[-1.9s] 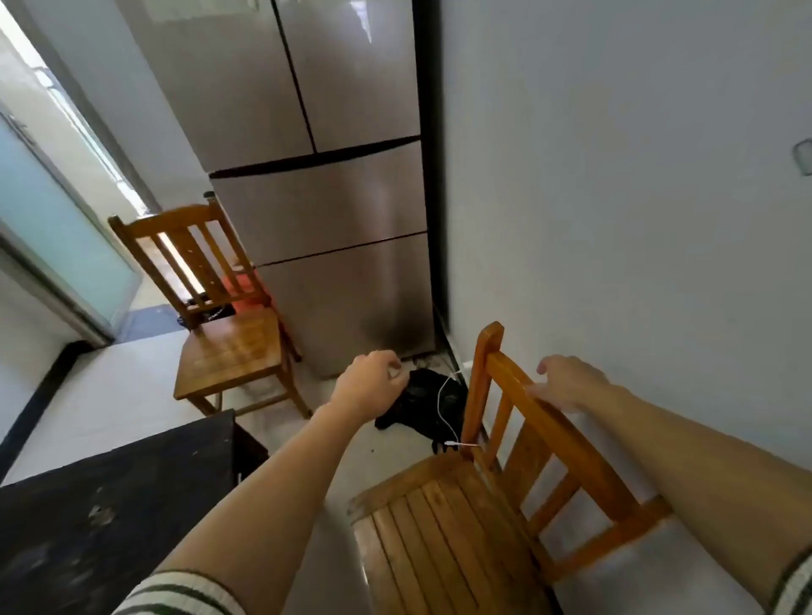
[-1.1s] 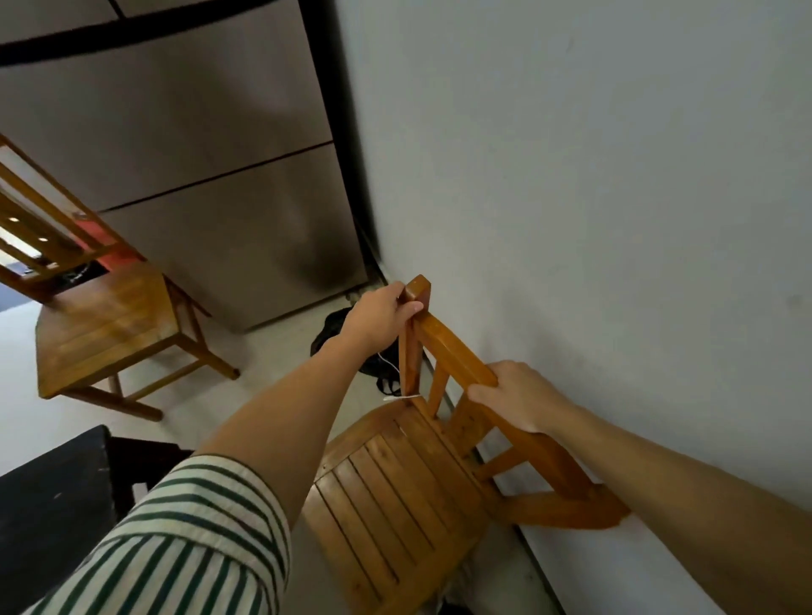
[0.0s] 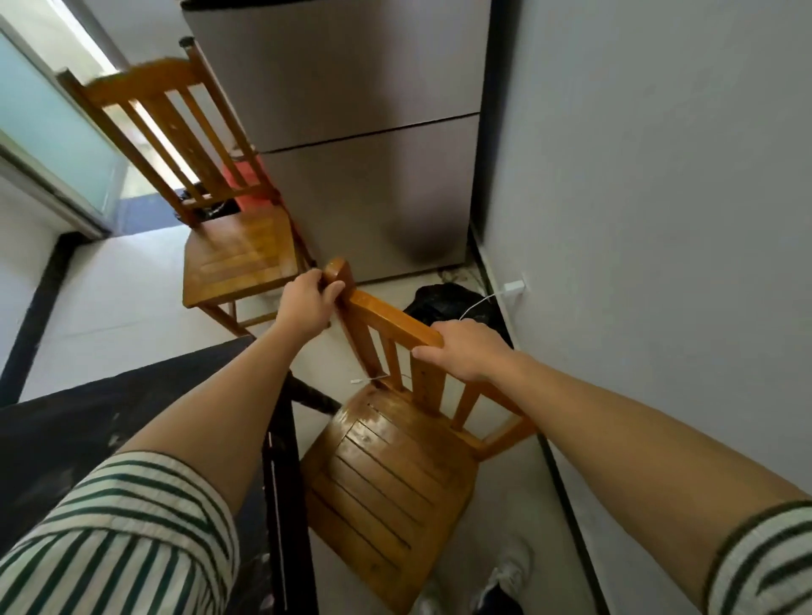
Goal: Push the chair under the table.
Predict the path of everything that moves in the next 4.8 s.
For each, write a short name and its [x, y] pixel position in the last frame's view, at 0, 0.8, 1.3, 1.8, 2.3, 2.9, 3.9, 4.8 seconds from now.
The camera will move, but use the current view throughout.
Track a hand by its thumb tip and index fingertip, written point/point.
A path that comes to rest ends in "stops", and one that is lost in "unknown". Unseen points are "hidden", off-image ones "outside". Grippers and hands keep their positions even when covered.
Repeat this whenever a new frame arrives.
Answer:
wooden slat-back chair: [412, 425] [380, 392] [364, 381] [331, 402] [325, 433] [311, 530] stops
left hand: [340, 278]/[334, 286] [328, 248]/[325, 254] [283, 253]/[281, 257] [222, 282]/[219, 282] [222, 308]/[224, 306] [135, 559]/[139, 559] unknown
right hand: [411, 345]/[429, 350] [406, 343]/[415, 342] [385, 347]/[389, 342] [326, 373]/[324, 351] [319, 415]/[323, 403] [286, 505]/[280, 475] outside unknown

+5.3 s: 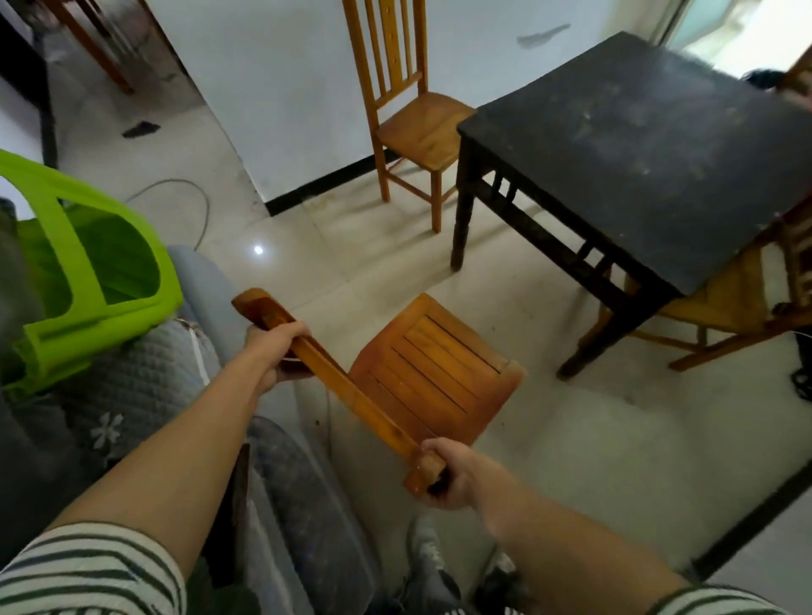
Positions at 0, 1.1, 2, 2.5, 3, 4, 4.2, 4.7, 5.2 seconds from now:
reddish wooden slat-back chair: [393, 387] [504, 304] [530, 307] [541, 299] [514, 288] stops
left hand: [311, 334]/[286, 329] [512, 175]/[457, 183] [534, 203]/[477, 216] [552, 194]/[495, 212] [518, 222]/[497, 218] [311, 45]/[311, 48] [316, 1]/[316, 4] outside outside
right hand: [412, 453]/[413, 470] [601, 293]/[591, 325] [654, 280]/[645, 294] [671, 258]/[662, 274] [607, 311]/[601, 317] [401, 91]/[405, 96] [407, 54]/[407, 58] [386, 9]/[388, 14] [370, 11]/[367, 17]

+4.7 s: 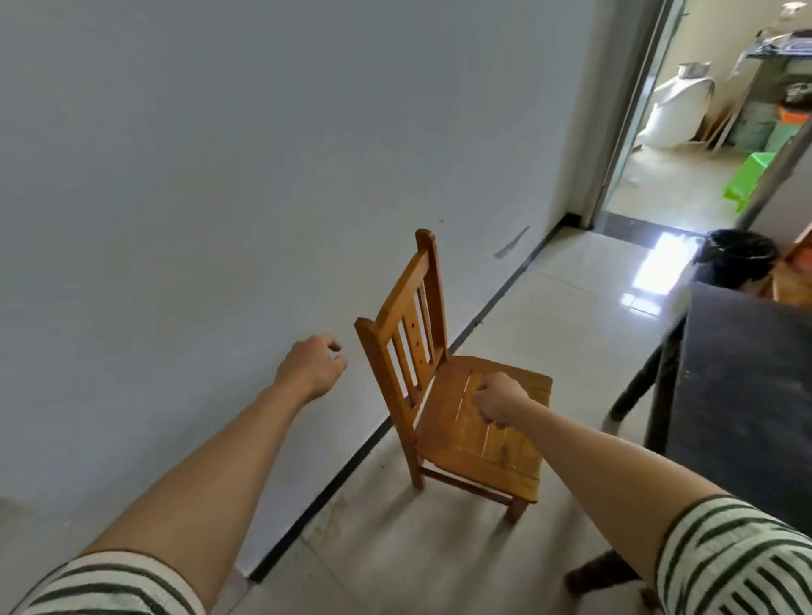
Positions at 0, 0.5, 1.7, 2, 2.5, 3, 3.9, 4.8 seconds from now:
wooden slat-back chair: [438, 387] [438, 387] [451, 373] [481, 399] [528, 421] [546, 411] [590, 388] [608, 389]
left hand: [343, 355]/[337, 346] [360, 275]/[358, 274] [437, 280]/[430, 281] [471, 307]/[462, 308] [527, 333]/[514, 334] [554, 330]/[542, 328] [613, 333]/[592, 345] [606, 337]/[628, 333]
right hand: [476, 401]/[477, 402] [413, 365]/[411, 373] [408, 374]/[402, 379] [467, 413]/[460, 427] [549, 451]/[538, 467] [589, 444]/[563, 456] [665, 379]/[656, 399] [646, 414]/[664, 424]

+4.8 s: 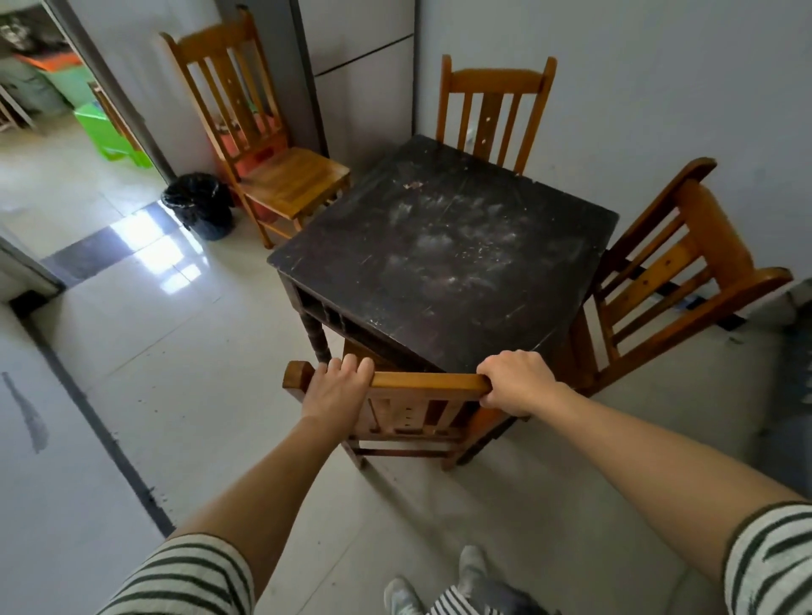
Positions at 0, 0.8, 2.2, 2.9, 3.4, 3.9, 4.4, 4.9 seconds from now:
wooden slat-back chair: [409, 408] [378, 363] stops
wooden chair with dark-capped post: [264, 155] [264, 155] [264, 155] [269, 157] [279, 154] [283, 163] [283, 197] [296, 213]
left hand: [363, 393]/[369, 369] [78, 374]/[69, 368] [61, 84]/[64, 88] [135, 17]/[137, 21] [199, 22]/[200, 23] [229, 6]/[232, 18] [212, 52]/[209, 53] [230, 58]/[228, 59]
right hand: [473, 397]/[481, 385] [219, 301]/[225, 301] [160, 91]/[166, 93] [168, 20]/[198, 39] [173, 39]/[186, 40] [168, 52]/[201, 60] [163, 90]/[191, 100] [182, 114]/[186, 122]

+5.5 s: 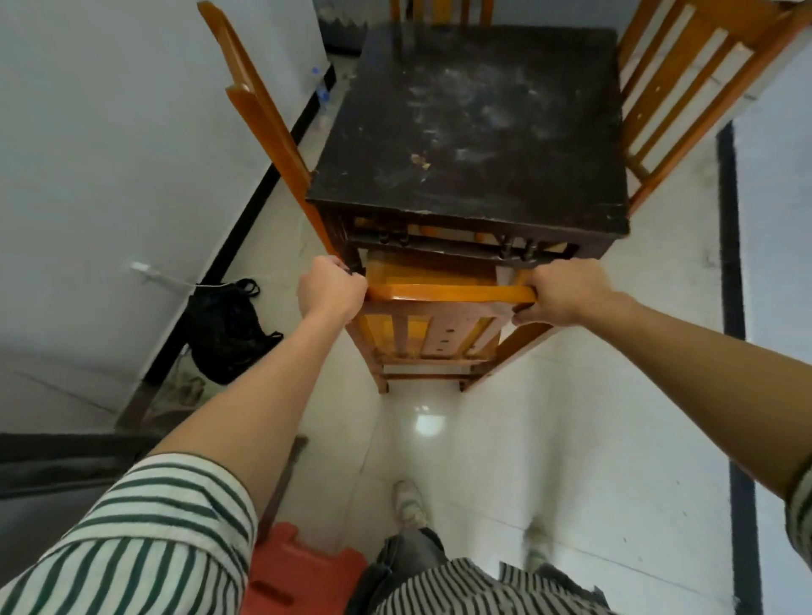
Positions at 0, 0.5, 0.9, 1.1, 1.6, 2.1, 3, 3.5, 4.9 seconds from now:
wooden chair with dark-capped post: [434, 323] [431, 293] [443, 283] [439, 286] [376, 301] [354, 323] [373, 326] [592, 154] [592, 154]
left hand: [357, 273]/[355, 274] [353, 245]/[351, 244] [370, 238]/[369, 239] [368, 240]/[367, 242] [280, 258]/[280, 262] [255, 267]/[255, 273] [278, 278]/[271, 283] [429, 240]/[422, 242] [734, 38]/[723, 49]
right hand: [507, 316]/[528, 302] [495, 272]/[516, 259] [510, 264]/[536, 250] [504, 268]/[528, 253] [420, 284]/[432, 277] [387, 339]/[399, 327] [414, 331]/[425, 320] [566, 286]/[575, 300] outside

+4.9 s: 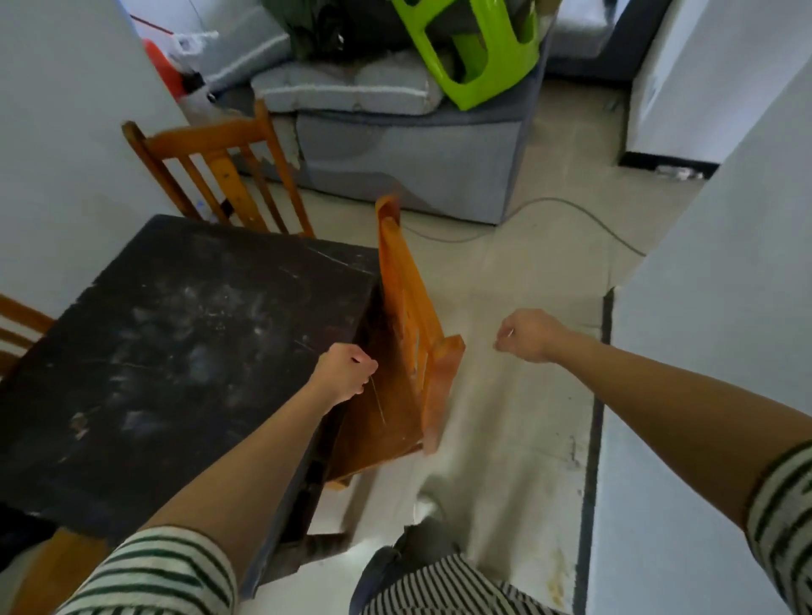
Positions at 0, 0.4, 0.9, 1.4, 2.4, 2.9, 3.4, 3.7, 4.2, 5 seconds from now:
wooden slat-back chair: [406, 355] [406, 355] [406, 355] [415, 333] [464, 371] [463, 378] [464, 378] [467, 377] [418, 456] [418, 456]
left hand: [373, 360]/[373, 364] [389, 320]/[392, 326] [387, 281]/[397, 292] [442, 318]/[432, 320] [487, 412]/[465, 425] [490, 424]/[474, 438] [493, 425]/[477, 439] [495, 425]/[479, 441] [410, 273]/[408, 279] [264, 173]/[262, 180]
right hand: [492, 345]/[500, 342] [439, 230]/[439, 231] [352, 226]/[353, 227] [420, 241]/[400, 238] [530, 285]/[497, 300] [532, 282]/[501, 301] [536, 283]/[503, 302] [538, 285]/[509, 299] [422, 199]/[414, 203] [245, 96]/[242, 103]

